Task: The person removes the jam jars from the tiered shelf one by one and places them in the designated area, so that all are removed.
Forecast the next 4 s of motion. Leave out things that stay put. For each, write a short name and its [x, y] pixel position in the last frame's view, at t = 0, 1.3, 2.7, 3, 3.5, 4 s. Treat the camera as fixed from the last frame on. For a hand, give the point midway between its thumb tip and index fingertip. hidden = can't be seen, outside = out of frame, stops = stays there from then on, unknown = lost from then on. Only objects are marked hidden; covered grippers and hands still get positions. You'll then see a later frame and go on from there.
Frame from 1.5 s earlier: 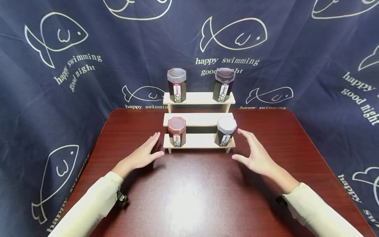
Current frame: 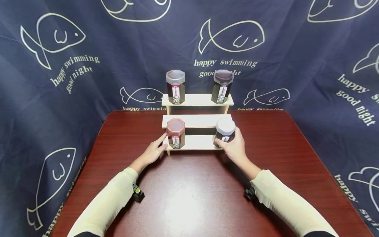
dark jam jar with white lid: [224, 132] [241, 129] [247, 122] stops
right hand: [226, 133] [244, 129] [251, 122] [250, 123] [250, 124] [252, 121]

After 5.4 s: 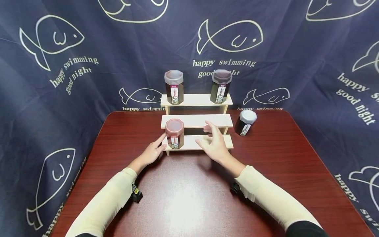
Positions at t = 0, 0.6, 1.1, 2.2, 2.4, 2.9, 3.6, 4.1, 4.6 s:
red jam jar with pink lid: [175, 133] [175, 133] [175, 133] [175, 133] [177, 134] [192, 132] [224, 130] [244, 126] [265, 124]
right hand: [204, 131] [182, 135] [178, 134] [177, 135] [179, 136] [195, 133] [225, 132] [247, 130] [268, 127]

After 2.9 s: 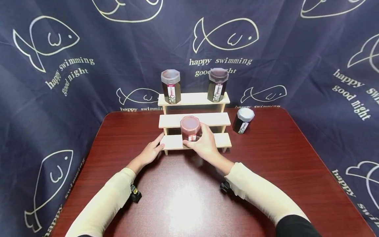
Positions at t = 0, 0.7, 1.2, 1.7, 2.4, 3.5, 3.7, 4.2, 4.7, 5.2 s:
red jam jar with pink lid: [190, 131] [221, 129] [241, 124] [261, 121] [271, 116] [265, 120] [264, 120] [266, 123] stops
right hand: [192, 132] [223, 131] [245, 127] [265, 124] [276, 119] [270, 123] [270, 122] [281, 109] [262, 95] [235, 90]

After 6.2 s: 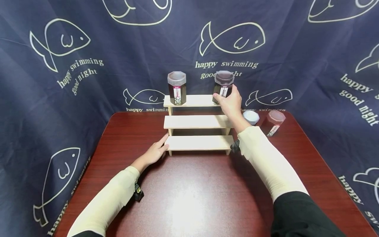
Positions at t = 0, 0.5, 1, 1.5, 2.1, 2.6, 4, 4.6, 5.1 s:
dark jam jar with purple lid: [223, 88] [226, 88] [249, 103] [257, 126] [253, 140] [253, 143] hidden [257, 142] [257, 142]
right hand: [225, 88] [229, 89] [252, 105] [261, 127] [259, 141] [257, 143] [219, 96] [190, 90] [183, 89]

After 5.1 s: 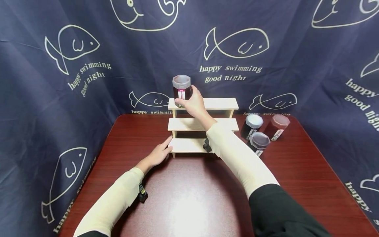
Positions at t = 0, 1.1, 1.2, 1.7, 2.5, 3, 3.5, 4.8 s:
dark jam jar with gray lid and magenta label: [182, 91] [182, 91] [182, 91] [182, 91] [186, 93] [205, 96] [246, 105] [283, 141]
right hand: [187, 92] [185, 90] [185, 90] [185, 90] [189, 93] [208, 97] [248, 106] [290, 141]

